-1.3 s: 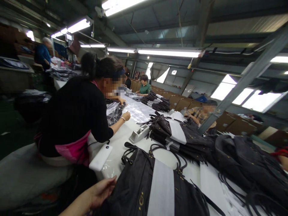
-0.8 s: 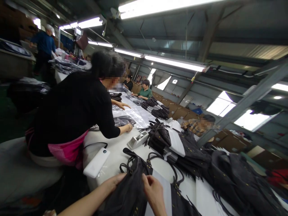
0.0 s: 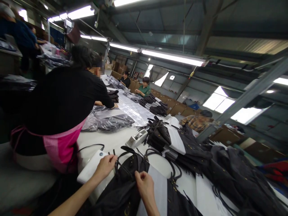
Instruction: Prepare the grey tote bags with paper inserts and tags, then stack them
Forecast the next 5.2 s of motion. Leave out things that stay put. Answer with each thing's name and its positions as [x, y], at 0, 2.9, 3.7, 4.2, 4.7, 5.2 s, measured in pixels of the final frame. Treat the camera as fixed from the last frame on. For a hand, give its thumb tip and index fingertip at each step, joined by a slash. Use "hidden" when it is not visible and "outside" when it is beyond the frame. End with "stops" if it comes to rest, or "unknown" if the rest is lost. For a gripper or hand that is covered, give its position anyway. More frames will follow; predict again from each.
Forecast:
dark grey tote bag with white paper band: [148, 193] [152, 202] [145, 209] outside outside outside
left hand: [119, 155]/[119, 162] [104, 197]/[108, 179] [125, 164]/[122, 168] [126, 161]/[123, 162] [129, 160]/[128, 157] [136, 157]/[130, 159]
right hand: [137, 170]/[138, 179] outside/[161, 204] unknown

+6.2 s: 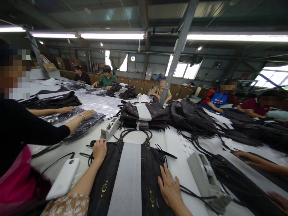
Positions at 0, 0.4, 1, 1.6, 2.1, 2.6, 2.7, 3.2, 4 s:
left hand: [106, 140]/[105, 140] [116, 151]/[118, 143] [113, 160]/[113, 160] [113, 187]/[113, 189] [128, 169]/[128, 156] [141, 185]/[140, 166] [142, 186]/[139, 164] [134, 170]/[137, 158] [142, 167]/[140, 156]

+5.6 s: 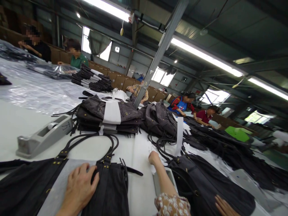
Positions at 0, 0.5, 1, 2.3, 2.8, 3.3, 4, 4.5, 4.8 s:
white hang tag with string: hidden [152, 157] hidden hidden hidden outside [83, 168] stops
left hand: [96, 173]/[96, 168] [96, 172]/[97, 167] [94, 173]/[96, 169] outside [27, 194]/[30, 203] [54, 152]/[48, 157] [52, 152]/[61, 148] [55, 153]/[58, 151] [59, 150]/[52, 155]

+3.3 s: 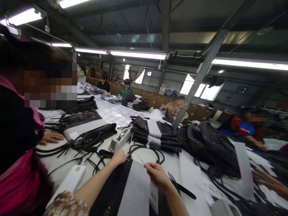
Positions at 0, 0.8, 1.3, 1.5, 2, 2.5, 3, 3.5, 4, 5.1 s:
dark grey tote bag with white paper band: [136, 193] [136, 193] [136, 193] [136, 193] [136, 193] [136, 193] [136, 193] [136, 193] [136, 193] [134, 187]
white hang tag with string: [154, 193] [146, 170] [145, 168] [145, 169] [121, 167] [121, 168] [122, 164] [118, 164] [125, 148] [118, 160]
left hand: [129, 154]/[126, 156] [126, 154]/[130, 153] [128, 155]/[129, 154] [128, 154]/[126, 156] [126, 147]/[128, 150] [125, 150]/[127, 149] [124, 147]/[123, 151] [119, 146]/[120, 147] [122, 145]/[124, 144] [114, 157]/[115, 150]
right hand: [145, 163]/[146, 169] [132, 157]/[130, 161] [130, 153]/[128, 156] [130, 153]/[128, 156] [127, 150]/[125, 152] [125, 150]/[124, 153] [127, 150]/[126, 154] [125, 165]/[118, 160] unknown

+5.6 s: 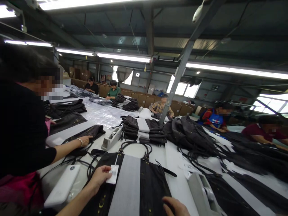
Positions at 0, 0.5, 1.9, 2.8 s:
dark grey tote bag with white paper band: [127, 180] [128, 188] [133, 170] [127, 187]
white hang tag with string: [112, 174] [113, 173] hidden [132, 160]
left hand: [112, 174]/[112, 169] [117, 168]/[114, 166] [133, 160]/[129, 163] [125, 153]/[124, 157]

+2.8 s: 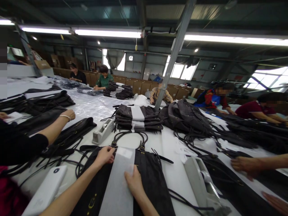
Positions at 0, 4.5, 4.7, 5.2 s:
dark grey tote bag with white paper band: [119, 183] [138, 110] stops
left hand: [116, 147]/[116, 150] [119, 107]/[117, 114] [120, 108]/[119, 114] [118, 111]/[121, 109]
right hand: [128, 173]/[128, 165] [157, 113]/[158, 116] [157, 115]/[159, 117] [156, 115]/[157, 111]

